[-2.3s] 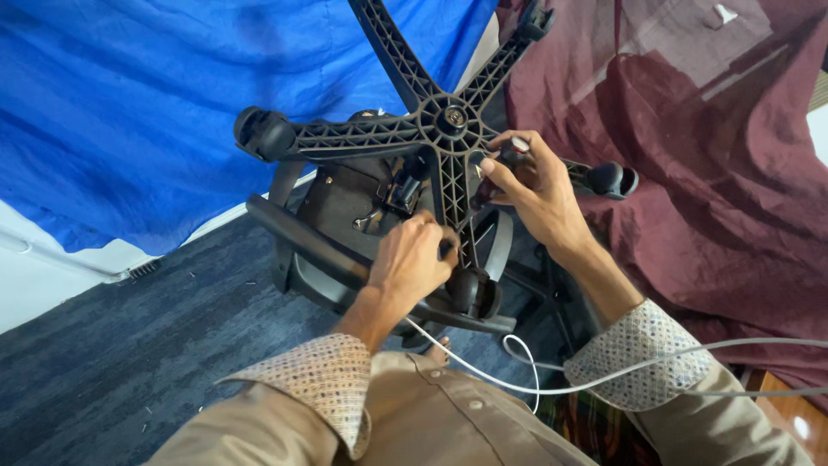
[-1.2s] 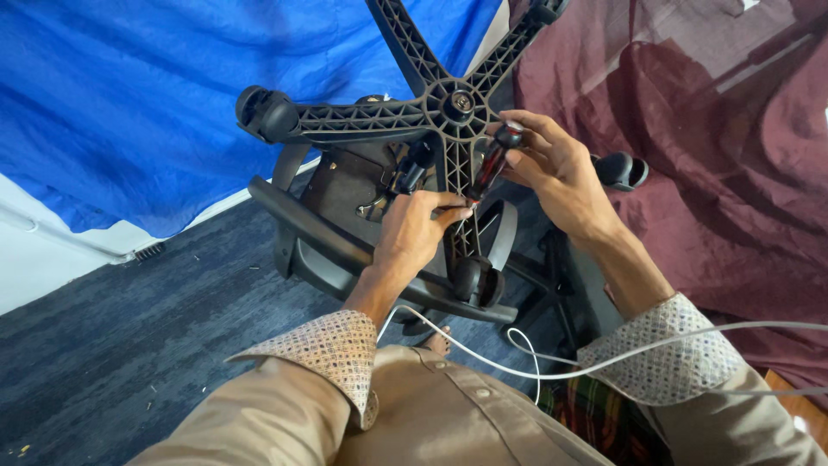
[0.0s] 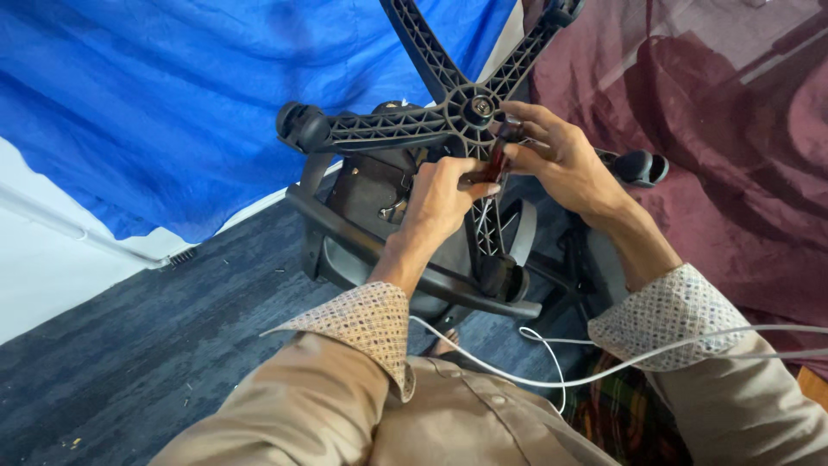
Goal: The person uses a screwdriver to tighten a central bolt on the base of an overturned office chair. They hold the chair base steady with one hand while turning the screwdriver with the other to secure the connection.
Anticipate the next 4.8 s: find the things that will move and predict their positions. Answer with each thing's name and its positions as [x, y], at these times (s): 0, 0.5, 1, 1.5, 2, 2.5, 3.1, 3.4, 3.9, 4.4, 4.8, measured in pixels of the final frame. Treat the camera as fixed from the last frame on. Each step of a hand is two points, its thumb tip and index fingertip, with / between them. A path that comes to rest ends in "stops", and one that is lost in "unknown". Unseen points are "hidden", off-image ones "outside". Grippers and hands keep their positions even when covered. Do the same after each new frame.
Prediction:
red and black screwdriver: [494, 166] [487, 171] [484, 154] [498, 154] [492, 166] [493, 158] [494, 161] [494, 160] [491, 161] [512, 167] [541, 158]
left hand: [496, 188]/[489, 167] [498, 193]/[483, 178] [494, 173]/[464, 151] [503, 178]/[487, 164] [503, 191]/[485, 177] [502, 182]/[485, 163] [502, 189]/[483, 169] [495, 191]/[491, 172] [496, 188]/[492, 159] [492, 236]/[454, 213] [456, 237]/[421, 232]
right hand: [509, 148]/[505, 110] [487, 150]/[482, 116] [473, 132]/[498, 93] [490, 127]/[525, 115] [486, 143]/[524, 118] [481, 138]/[501, 120] [481, 134]/[519, 107] [495, 149]/[488, 111] [492, 157]/[484, 116] [496, 151]/[499, 165] [514, 162]/[525, 175]

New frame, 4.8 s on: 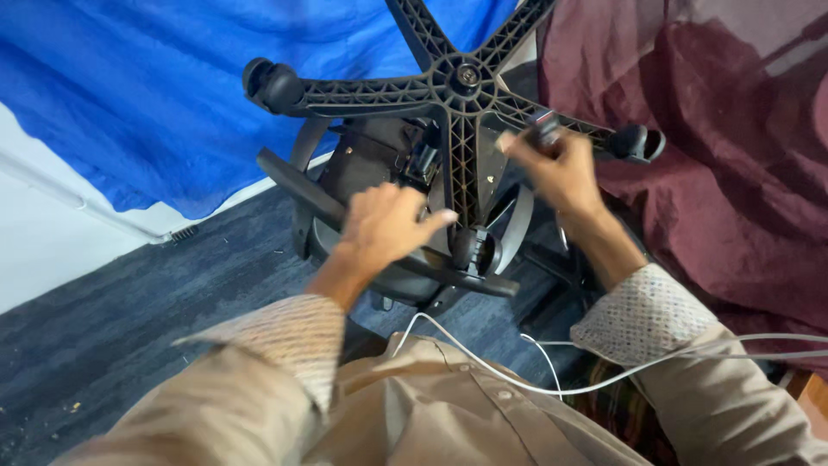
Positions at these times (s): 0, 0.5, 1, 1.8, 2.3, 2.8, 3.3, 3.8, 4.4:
red and black screwdriver: [533, 140] [510, 202] [525, 192] [537, 182] [536, 192] [541, 193] [537, 188] [548, 197] [587, 121]
black wheeled office chair: [424, 155] [444, 157] [432, 146] [426, 141] [413, 155] [440, 147] [441, 144] [443, 157] [456, 148]
left hand: [447, 221]/[413, 216] [340, 191]/[304, 184] [348, 196]/[304, 197] [364, 211]/[317, 212] [374, 216]/[300, 214] [367, 209]/[299, 207] [372, 227]/[307, 220] [374, 211]/[286, 193] [526, 184]/[495, 157]
right hand: [505, 143]/[518, 158] [483, 189]/[488, 215] [502, 186]/[503, 209] [512, 178]/[517, 199] [512, 185]/[518, 208] [513, 184]/[523, 212] [508, 179]/[526, 209] [524, 189]/[535, 214] [607, 75]/[606, 57]

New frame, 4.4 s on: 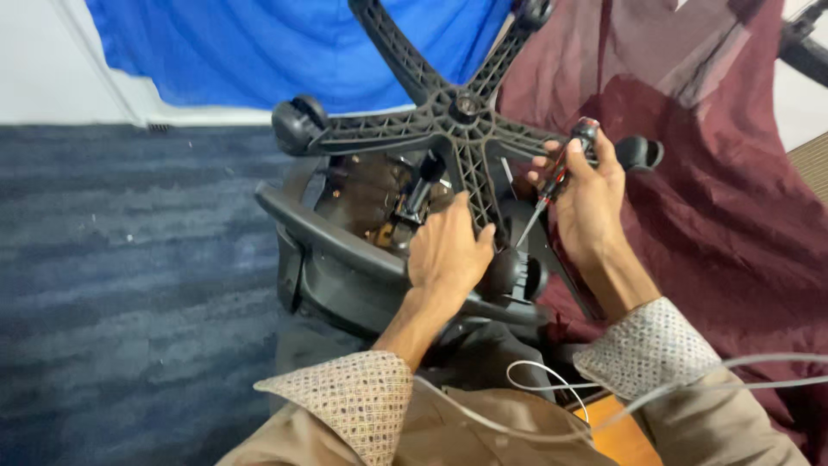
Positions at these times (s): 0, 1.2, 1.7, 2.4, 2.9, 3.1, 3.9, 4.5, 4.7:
red and black screwdriver: [554, 181] [525, 200] [528, 197] [521, 188] [520, 187] [520, 186] [533, 191] [534, 185] [535, 183]
black wheeled office chair: [424, 188] [474, 260] stops
left hand: [488, 233]/[462, 199] [535, 230]/[512, 198] [531, 219]/[517, 197] [528, 219]/[515, 198] [525, 204]/[514, 192] [519, 200]/[523, 199] [535, 209]/[524, 193] [536, 213]/[520, 196] [531, 204]/[530, 199]
right hand: [578, 143]/[579, 126] [523, 157]/[546, 128] [529, 170]/[548, 139] [510, 167]/[541, 134] [509, 164]/[543, 124] [527, 167]/[528, 126] [532, 178]/[551, 135] [526, 173]/[539, 146] [539, 173]/[535, 139]

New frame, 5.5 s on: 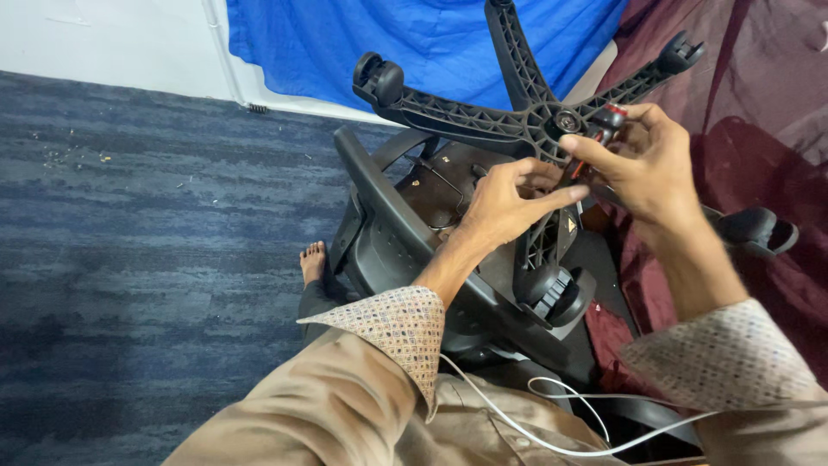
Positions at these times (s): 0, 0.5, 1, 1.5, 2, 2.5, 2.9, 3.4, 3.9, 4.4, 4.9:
red and black screwdriver: [576, 171] [582, 168] [571, 160] [573, 161] [575, 160] [573, 162] [570, 155] [568, 160] [568, 162] [563, 154] [572, 155]
left hand: [574, 192]/[562, 182] [576, 195]/[563, 182] [571, 181]/[568, 186] [567, 184]/[561, 189] [571, 183]/[564, 180] [572, 190]/[560, 176] [568, 171]/[571, 183] [563, 177]/[560, 189] [557, 181]/[555, 191] [557, 177]/[562, 183] [564, 176]/[562, 182]
right hand: [573, 136]/[600, 114] [570, 137]/[583, 124] [580, 139]/[584, 116] [587, 137]/[584, 106] [578, 131]/[589, 104] [579, 137]/[585, 116] [580, 133]/[586, 100] [576, 137]/[586, 102] [589, 140]/[591, 105] [581, 137]/[580, 107] [589, 133]/[590, 104]

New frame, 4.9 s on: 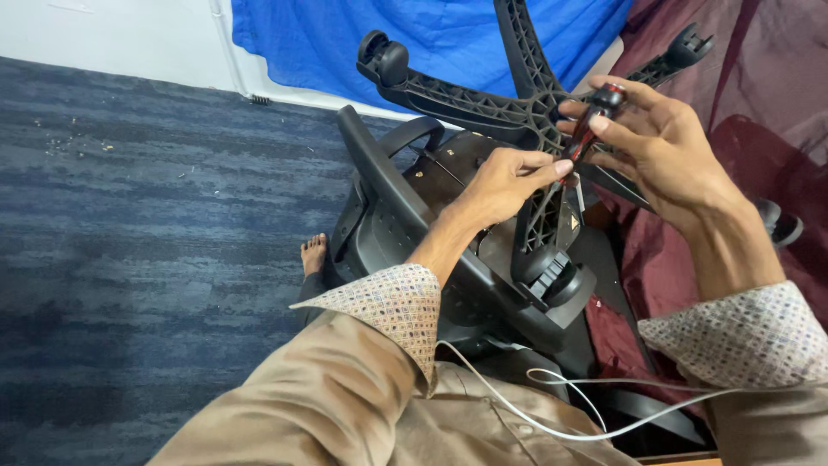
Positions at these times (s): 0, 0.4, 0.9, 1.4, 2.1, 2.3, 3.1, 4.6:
red and black screwdriver: [578, 145] [579, 145] [581, 145] [576, 146] [575, 173] [570, 165] [556, 177] [551, 149]
black wheeled office chair: [494, 190] [494, 190] [494, 190] [494, 190] [509, 214] [509, 214] [515, 214] [486, 201]
left hand: [570, 167]/[568, 174] [568, 172]/[566, 171] [570, 173]/[565, 176] [571, 176]/[570, 168] [544, 200]/[519, 195] [539, 197]/[513, 191] [557, 207]/[521, 175] [539, 167]/[532, 159]
right hand: [597, 122]/[599, 93] [589, 119]/[596, 97] [580, 118]/[601, 90] [563, 125]/[587, 100] [577, 135]/[597, 100] [606, 114]/[590, 91] [550, 138]/[571, 122] [565, 120]/[563, 99]

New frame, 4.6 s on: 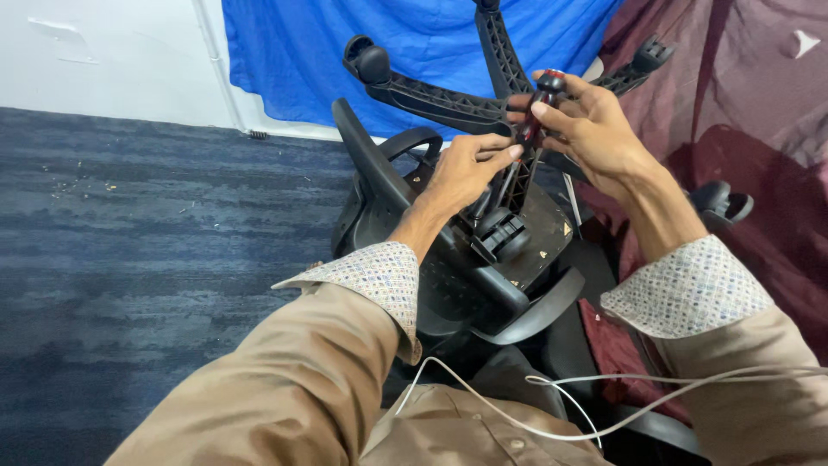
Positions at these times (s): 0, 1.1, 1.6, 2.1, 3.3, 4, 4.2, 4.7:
right hand: [535, 102]/[535, 88] [534, 110]/[535, 93] [541, 109]/[535, 98] [539, 101]/[538, 86] [520, 116]/[536, 97] [526, 110]/[539, 94] [538, 116]/[542, 86] [538, 109]/[537, 93]

